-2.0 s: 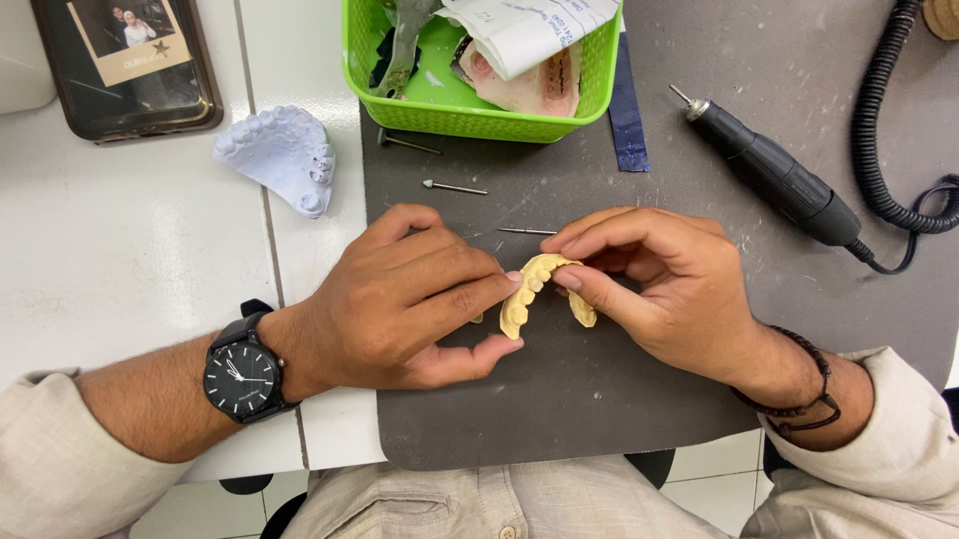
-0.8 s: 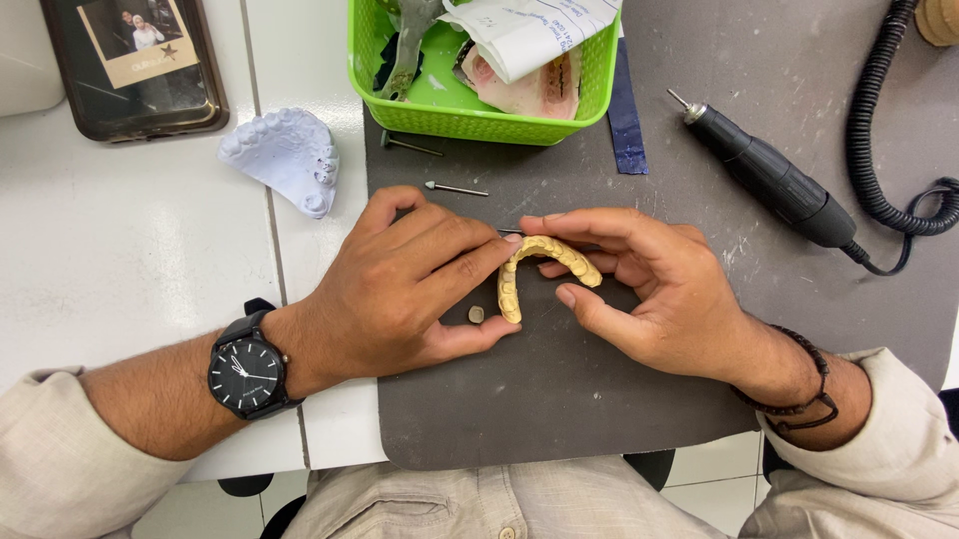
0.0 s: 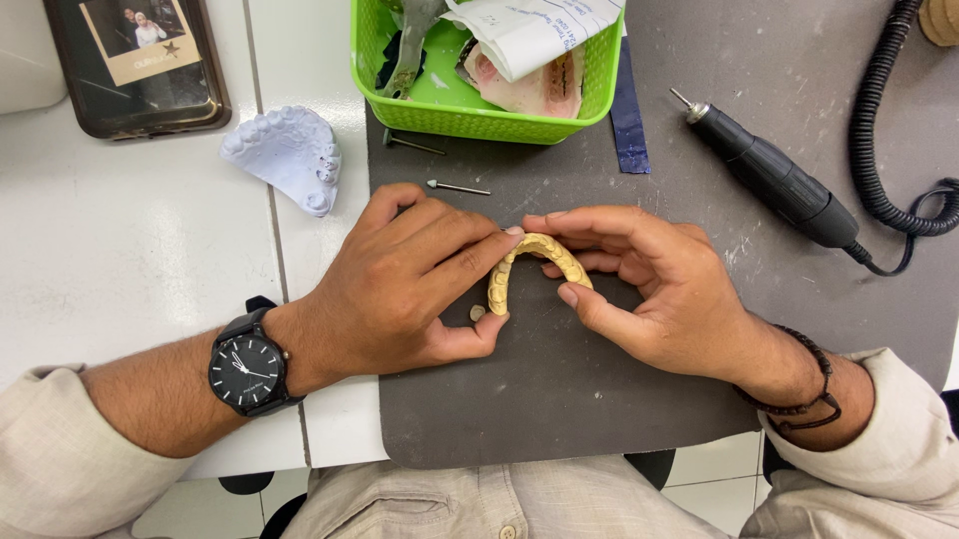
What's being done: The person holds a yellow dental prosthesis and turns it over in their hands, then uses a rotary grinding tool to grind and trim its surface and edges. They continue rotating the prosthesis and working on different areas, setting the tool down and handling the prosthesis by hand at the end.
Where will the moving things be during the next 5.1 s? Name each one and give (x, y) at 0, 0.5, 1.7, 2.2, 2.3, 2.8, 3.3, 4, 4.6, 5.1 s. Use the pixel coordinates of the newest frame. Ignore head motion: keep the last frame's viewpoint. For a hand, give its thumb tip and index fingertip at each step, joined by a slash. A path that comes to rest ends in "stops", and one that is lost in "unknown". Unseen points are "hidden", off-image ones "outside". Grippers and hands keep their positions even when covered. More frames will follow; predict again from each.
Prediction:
yellow dental arch model: (535, 247) (539, 250) (546, 274) (540, 291) (541, 293) (543, 300) (543, 301) (541, 306) (547, 313) (547, 313)
small ivory dental crown: (478, 313) (478, 313) (468, 310) (487, 277) (489, 276) hidden hidden hidden (528, 297) (537, 302)
left hand: (490, 310)/(516, 235) (497, 320)/(519, 242) (470, 329)/(462, 303) (477, 299)/(501, 267) (482, 297)/(503, 262) (507, 322)/(516, 300) (504, 328)/(518, 291) (489, 296)/(516, 272) (505, 290)/(521, 292) (517, 317)/(535, 297)
right hand: (567, 287)/(551, 217) (567, 287)/(550, 218) (564, 287)/(555, 246) (552, 305)/(549, 272) (551, 311)/(549, 278) (546, 315)/(546, 283) (546, 316)/(545, 284) (548, 322)/(548, 292) (545, 327)/(575, 293) (543, 322)/(562, 297)

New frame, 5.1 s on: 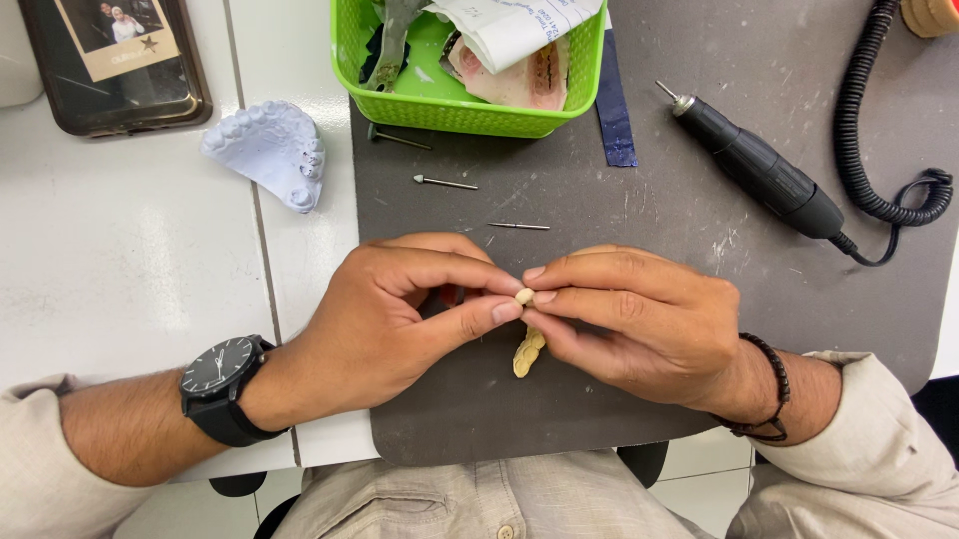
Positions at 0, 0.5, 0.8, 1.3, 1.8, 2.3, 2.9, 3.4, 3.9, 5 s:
yellow dental arch model: (532, 337) (532, 337) (530, 304) (533, 305) (532, 311) (528, 310) (530, 306) (521, 309) (515, 315) (527, 276)
small ivory dental crown: (524, 296) (604, 236) (566, 260) (506, 298) (507, 299) hidden hidden (511, 312) (508, 323) (513, 269)
left hand: (506, 313)/(523, 292) (494, 344)/(497, 278) (494, 338)/(473, 283) (497, 339)/(479, 287) (497, 337)/(479, 288) (495, 338)/(482, 287) (491, 331)/(504, 313) (486, 339)/(498, 326) (499, 342)/(509, 299) (495, 293)/(503, 242)
right hand: (531, 317)/(550, 291) (601, 250)/(612, 217) (547, 287)/(548, 266) (513, 319)/(514, 277) (513, 326)/(517, 289) (511, 349)/(513, 295) (540, 320)/(549, 290) (541, 336)/(536, 277) (538, 342)/(550, 291) (551, 289)/(548, 239)

